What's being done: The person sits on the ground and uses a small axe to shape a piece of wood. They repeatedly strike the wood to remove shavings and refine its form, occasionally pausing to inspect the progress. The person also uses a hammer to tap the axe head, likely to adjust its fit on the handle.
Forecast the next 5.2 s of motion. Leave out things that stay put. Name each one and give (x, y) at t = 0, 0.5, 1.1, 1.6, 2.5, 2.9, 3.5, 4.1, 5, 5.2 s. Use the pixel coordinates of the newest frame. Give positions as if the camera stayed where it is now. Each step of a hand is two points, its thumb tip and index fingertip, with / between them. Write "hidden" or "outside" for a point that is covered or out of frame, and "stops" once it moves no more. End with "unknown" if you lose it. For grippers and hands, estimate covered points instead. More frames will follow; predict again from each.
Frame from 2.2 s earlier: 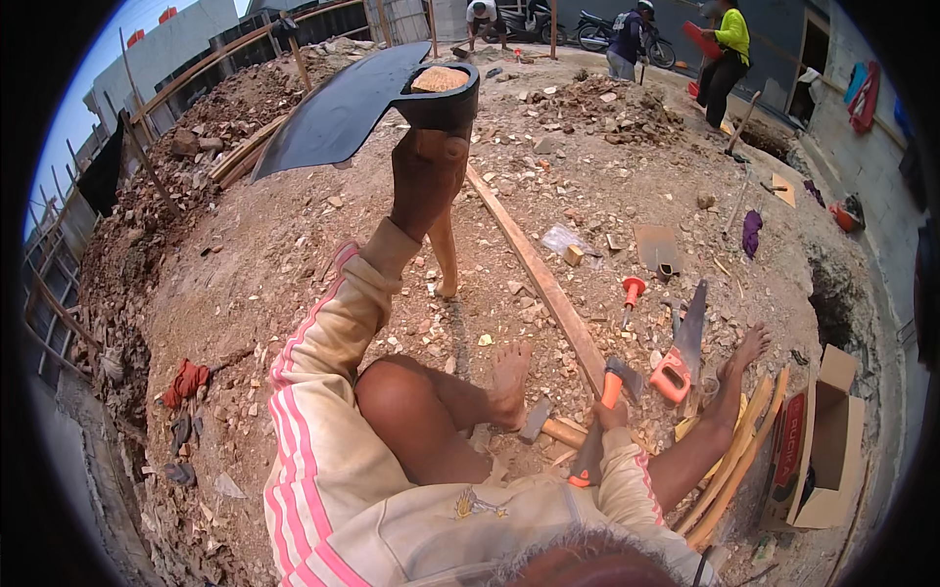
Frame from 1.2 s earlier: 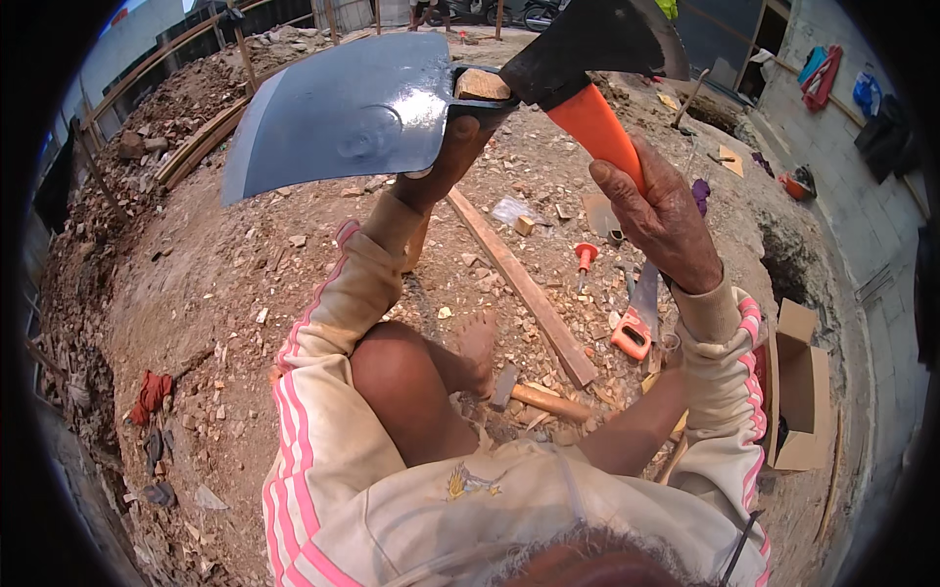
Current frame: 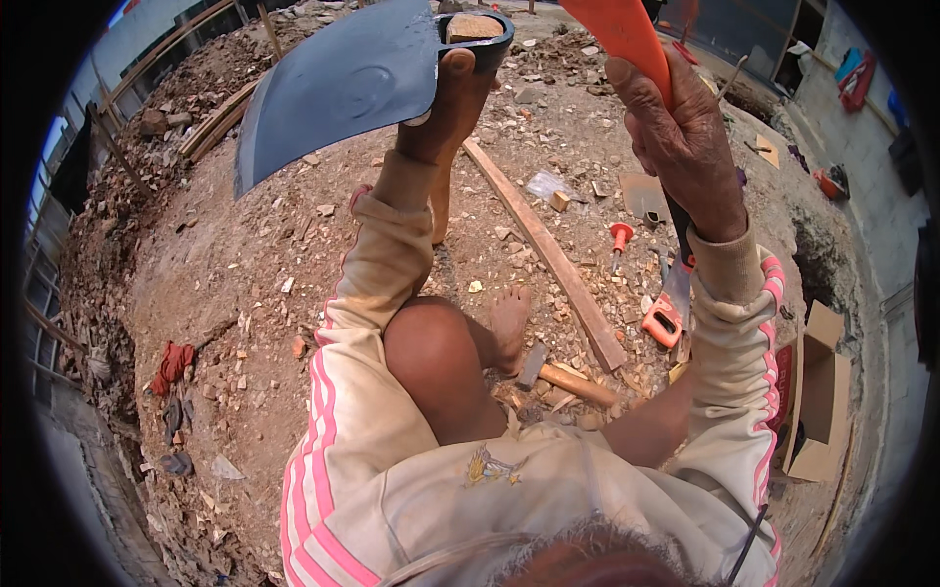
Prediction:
hoe with dark metal blade and wooden handle: (441, 106) (445, 106) (374, 77) (386, 65) (552, 154) (612, 240) (622, 248) (555, 265) (498, 258) (504, 250)
small axe with orange and black handle: (632, 41) (588, 69) (622, 235) (601, 323) (606, 338) stops
left hand: (451, 57)/(478, 38) (443, 64)/(472, 42) (321, 20)/(365, 24) outside (572, 79)/(600, 140) (646, 261)/(650, 250) (658, 266)/(644, 263) (586, 282)/(580, 269) (543, 249)/(528, 251) (541, 253)/(527, 249)
right hand: (600, 86)/(601, 69) (578, 102)/(584, 92) (613, 251)/(611, 255) (594, 334)/(602, 325) (623, 275)/(649, 253) (647, 260)/(657, 186) (650, 287)/(662, 228) (601, 270)/(597, 257) (562, 284)/(564, 296) (562, 288)/(564, 297)

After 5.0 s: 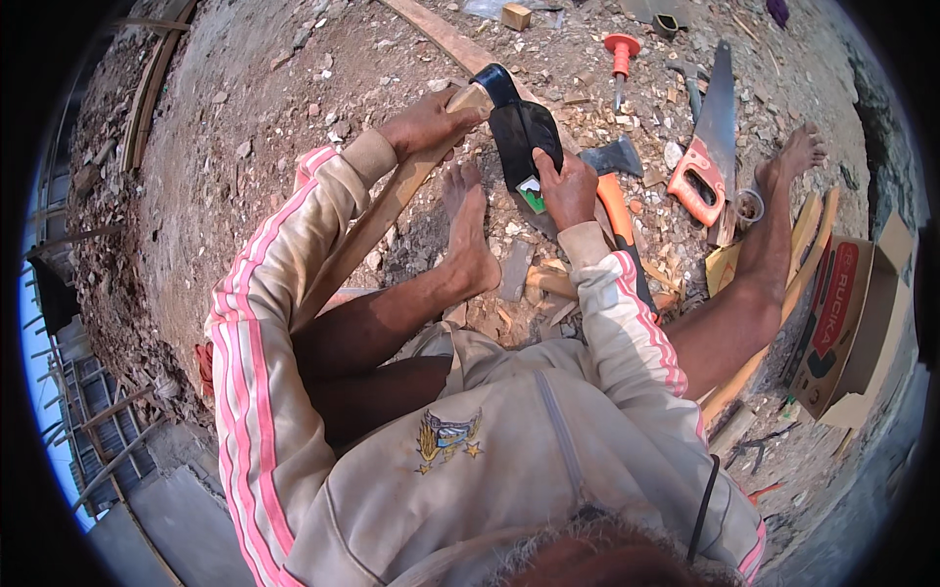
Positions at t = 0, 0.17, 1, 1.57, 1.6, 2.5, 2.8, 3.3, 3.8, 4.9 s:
hoe with dark metal blade and wooden handle: (429, 144) (433, 129) (418, 122) (416, 132) (417, 130) (421, 132) (422, 133) (459, 134) (472, 140) (476, 141)
left hand: (490, 115)/(473, 115) (488, 121)/(471, 113) (397, 153)/(409, 134) (373, 154)/(384, 139) (373, 154)/(384, 139) (366, 156)/(381, 139) (365, 157)/(381, 139) (415, 146)/(429, 122) (449, 148)/(457, 119) (446, 145)/(458, 122)
right hand: (538, 153)/(546, 165) (538, 158)/(546, 167) (529, 145)/(536, 148) (517, 175)/(528, 175) (516, 175)/(528, 176) (511, 204)/(525, 200) (506, 208)/(523, 202) (561, 135)/(586, 116) (588, 138)/(603, 133) (600, 128)/(601, 136)

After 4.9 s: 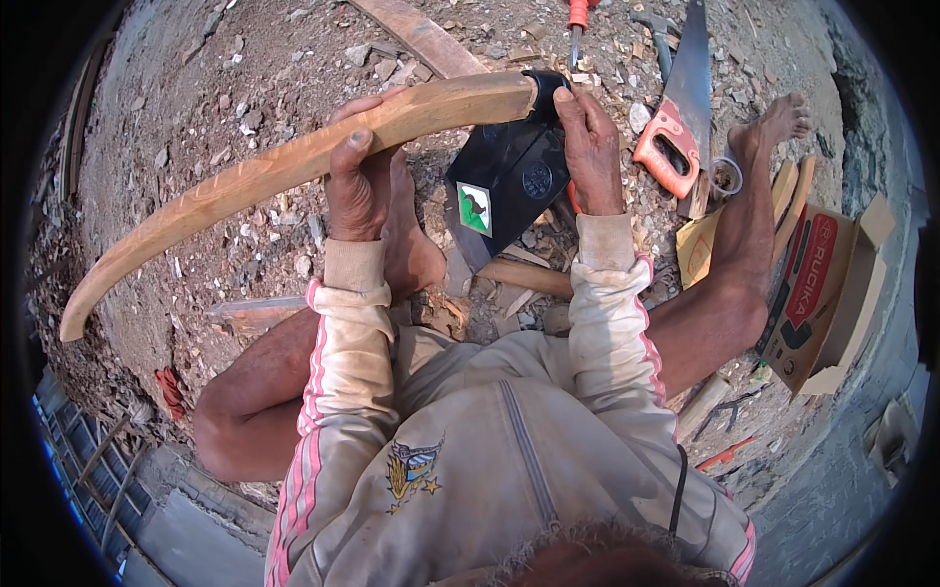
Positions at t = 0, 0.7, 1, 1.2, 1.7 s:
hoe with dark metal blade and wooden handle: (399, 117) (364, 107) (354, 102) stops
left hand: (359, 131)/(376, 96) (326, 113)/(349, 86) (309, 117)/(332, 91) stops
right hand: (558, 90)/(558, 99) (540, 102)/(538, 89) (471, 149)/(486, 131) (477, 146)/(486, 135) (484, 142)/(491, 131)

